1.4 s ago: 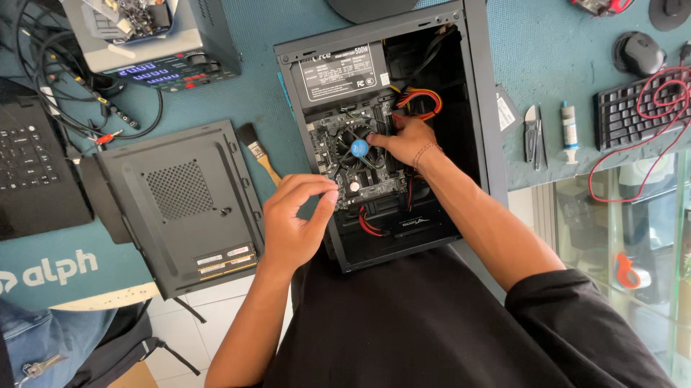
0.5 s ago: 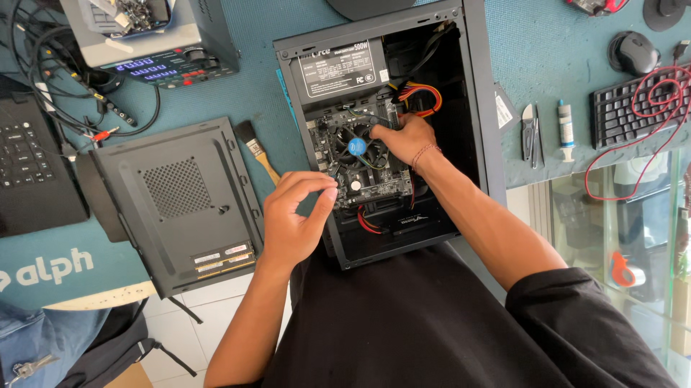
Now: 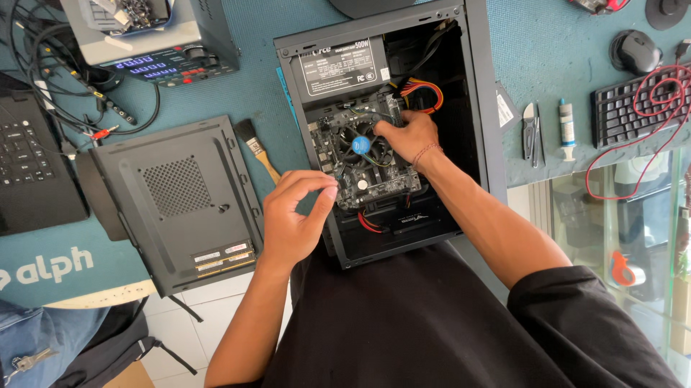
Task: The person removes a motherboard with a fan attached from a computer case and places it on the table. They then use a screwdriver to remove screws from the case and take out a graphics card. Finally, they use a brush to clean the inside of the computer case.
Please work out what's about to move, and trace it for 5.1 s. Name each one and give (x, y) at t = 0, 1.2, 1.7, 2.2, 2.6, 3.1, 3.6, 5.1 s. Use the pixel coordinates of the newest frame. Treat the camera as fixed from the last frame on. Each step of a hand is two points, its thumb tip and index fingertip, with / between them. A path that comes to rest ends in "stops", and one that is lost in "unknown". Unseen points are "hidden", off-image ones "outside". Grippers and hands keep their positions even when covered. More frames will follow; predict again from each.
motherboard with CPU fan: (363, 149) (429, 142) (433, 115) (402, 132) (416, 154) (444, 163) (453, 161) (483, 155)
left hand: (333, 187)/(334, 187) (384, 164)/(348, 114) (377, 123)/(385, 114) (340, 141)/(344, 127) (360, 158)/(366, 141) (396, 172)/(397, 148) (432, 191)/(408, 152) (458, 160)/(450, 153)
right hand: (373, 128)/(389, 124) (478, 120)/(480, 118) (489, 73)/(514, 108) (459, 115)/(462, 97) (469, 143)/(471, 116) (485, 175)/(502, 135) (498, 182)/(512, 139) (541, 118)/(527, 107)

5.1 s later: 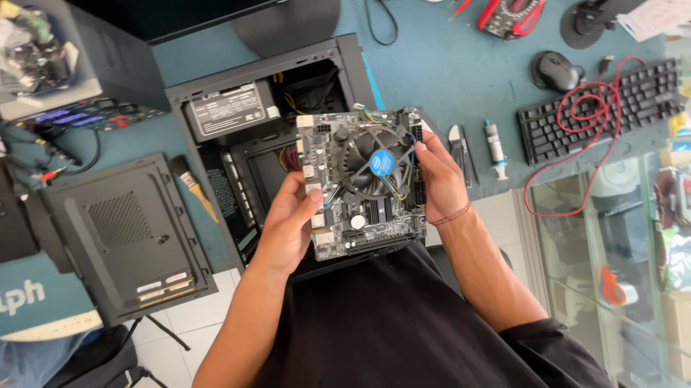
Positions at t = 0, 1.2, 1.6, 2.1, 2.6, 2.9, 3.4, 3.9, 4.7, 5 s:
motherboard with CPU fan: (362, 183) (377, 160) (387, 160) (489, 144) (476, 104) (461, 101) (444, 85) (443, 68) (448, 73) (446, 77)
left hand: (318, 190)/(318, 184) (334, 174)/(340, 152) (352, 176)/(351, 147) (382, 143)/(391, 122) (466, 142)/(437, 122) (462, 127)/(404, 109) (456, 74)/(408, 85) (452, 57)/(407, 72) (463, 68)/(425, 86) (462, 71)/(418, 91)
right hand: (424, 145)/(414, 134) (439, 155)/(440, 136) (450, 165)/(455, 147) (537, 156)/(534, 144) (523, 99)/(521, 90) (501, 95)/(501, 86) (480, 86)/(484, 75) (476, 69)/(483, 55) (479, 64)/(482, 51) (479, 64)/(479, 52)

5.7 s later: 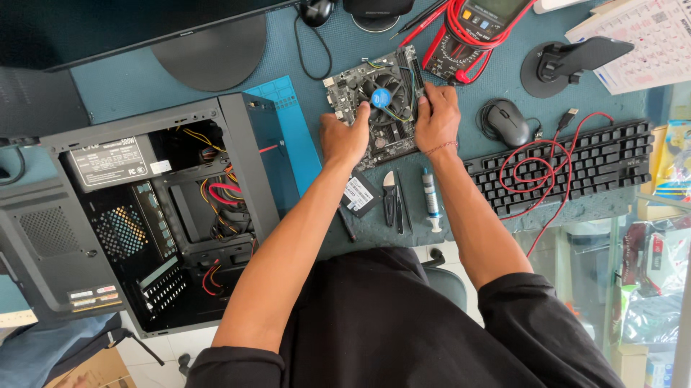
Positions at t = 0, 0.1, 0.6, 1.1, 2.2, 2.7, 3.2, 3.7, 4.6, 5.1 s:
motherboard with CPU fan: (377, 110) (377, 111) (378, 109) (378, 109) (365, 130) stops
black computer case: (165, 212) (165, 212) (165, 212) (165, 212) (165, 212) (165, 212) (165, 212) (165, 212) (165, 212) (181, 219)
wooden-handled paintbrush: (87, 215) (87, 215) (87, 215) (87, 215) (87, 215) (87, 215) (100, 213) (143, 199) (269, 220) (299, 197)
left hand: (369, 107)/(340, 121) (369, 109)/(340, 121) (373, 113)/(348, 124) (376, 113)/(330, 122) (253, 291)/(261, 284) (80, 361)/(91, 354) (63, 321)/(64, 318) (73, 299)/(71, 289) (74, 233)/(60, 201) (110, 211)/(86, 164)
right hand: (424, 99)/(426, 85) (425, 99)/(425, 85) (422, 97)/(425, 84) (424, 96)/(429, 85) (308, 261)/(315, 275) (134, 283)/(144, 291) (101, 244)/(104, 243) (129, 213)/(133, 215) (253, 253)/(258, 255) (254, 245)/(290, 230)

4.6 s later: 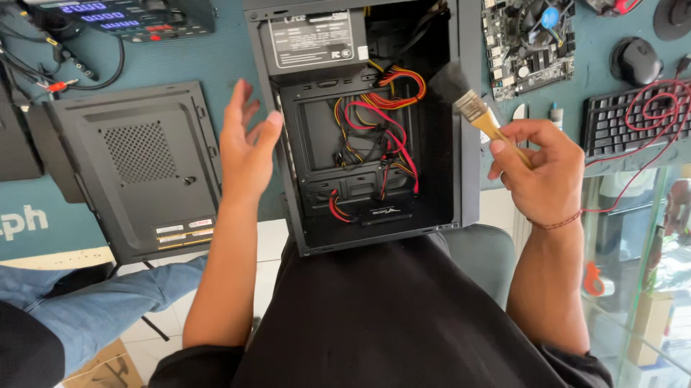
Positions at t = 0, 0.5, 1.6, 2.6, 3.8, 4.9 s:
black computer case: (365, 121) (371, 117) (355, 101) (366, 100) (345, 89) (349, 128)
wooden-handled paintbrush: (482, 116) (493, 106) (503, 91) (554, 69) (512, 57) (458, 54)
left hand: (274, 115)/(240, 84) (283, 106)/(259, 48) (259, 121)/(190, 18) (257, 136)/(196, 31) (220, 90)/(220, 38) (253, 107)/(237, 76)
right hand: (493, 141)/(502, 141) (447, 149)/(478, 137) (453, 136)/(483, 140) (458, 114)/(503, 119) (441, 99)/(477, 108) (430, 106)/(463, 111)

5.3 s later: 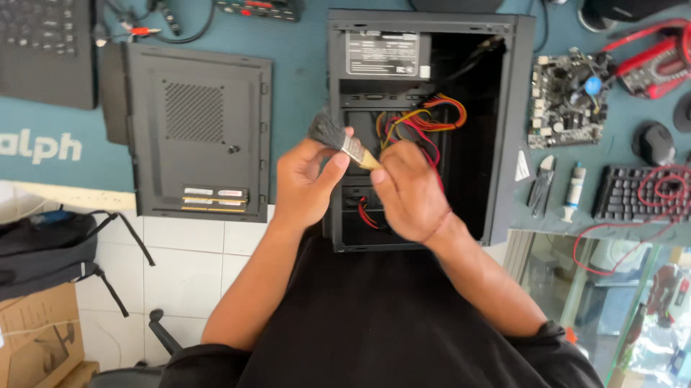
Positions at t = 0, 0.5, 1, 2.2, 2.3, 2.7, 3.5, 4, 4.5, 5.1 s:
black computer case: (423, 131) (423, 131) (427, 129) (506, 166) (500, 160) (493, 133) (499, 127) (500, 150) (510, 152) (477, 148)
wooden-handled paintbrush: (358, 153) (286, 163) (306, 152) (332, 194) stops
left hand: (350, 158)/(347, 137) (292, 143)/(282, 147) (314, 142)/(301, 122) (381, 97)/(381, 98) (383, 86)/(345, 72) (365, 35)/(377, 74) (514, 112)/(477, 32) (546, 148)/(520, 129) (548, 160)/(524, 139) (387, 50)/outside
right hand: (378, 166)/(381, 180) (474, 150)/(484, 147) (478, 209)/(520, 183) (615, 172)/(622, 139) (619, 158)/(624, 129) (628, 91)/(687, 127) (628, 76)/(683, 117) (615, 90)/(621, 105) (618, 95)/(630, 110) (608, 126)/(618, 150)

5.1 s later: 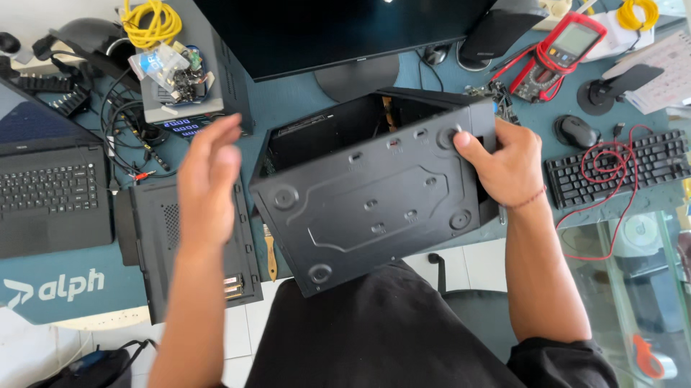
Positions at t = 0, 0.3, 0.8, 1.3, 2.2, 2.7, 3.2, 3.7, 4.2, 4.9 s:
black computer case: (373, 183) (387, 199) (374, 177) (356, 170) (347, 178) (396, 163) (396, 163) (396, 163) (371, 182) (368, 189)
black-handled screwdriver: (457, 215) (457, 215) (457, 215) (457, 215) (457, 215) (457, 215) (451, 201) (472, 213) (460, 258) (439, 282)
left hand: (234, 151)/(235, 119) (265, 195)/(281, 186) (292, 220)/(272, 174) (307, 223)/(278, 172) (308, 214)/(270, 182) (465, 257)/(475, 236) (454, 232)/(457, 219) (436, 243)/(429, 224) (413, 261)/(410, 250) (400, 232)/(381, 235)
right hand: (459, 138)/(481, 150) (527, 157)/(479, 155) (498, 229)/(473, 199) (455, 227)/(433, 178) (444, 218)/(451, 194) (460, 243)/(459, 245) (452, 211)/(461, 202) (473, 217)/(478, 213) (460, 259)/(454, 256) (439, 290)/(446, 278)

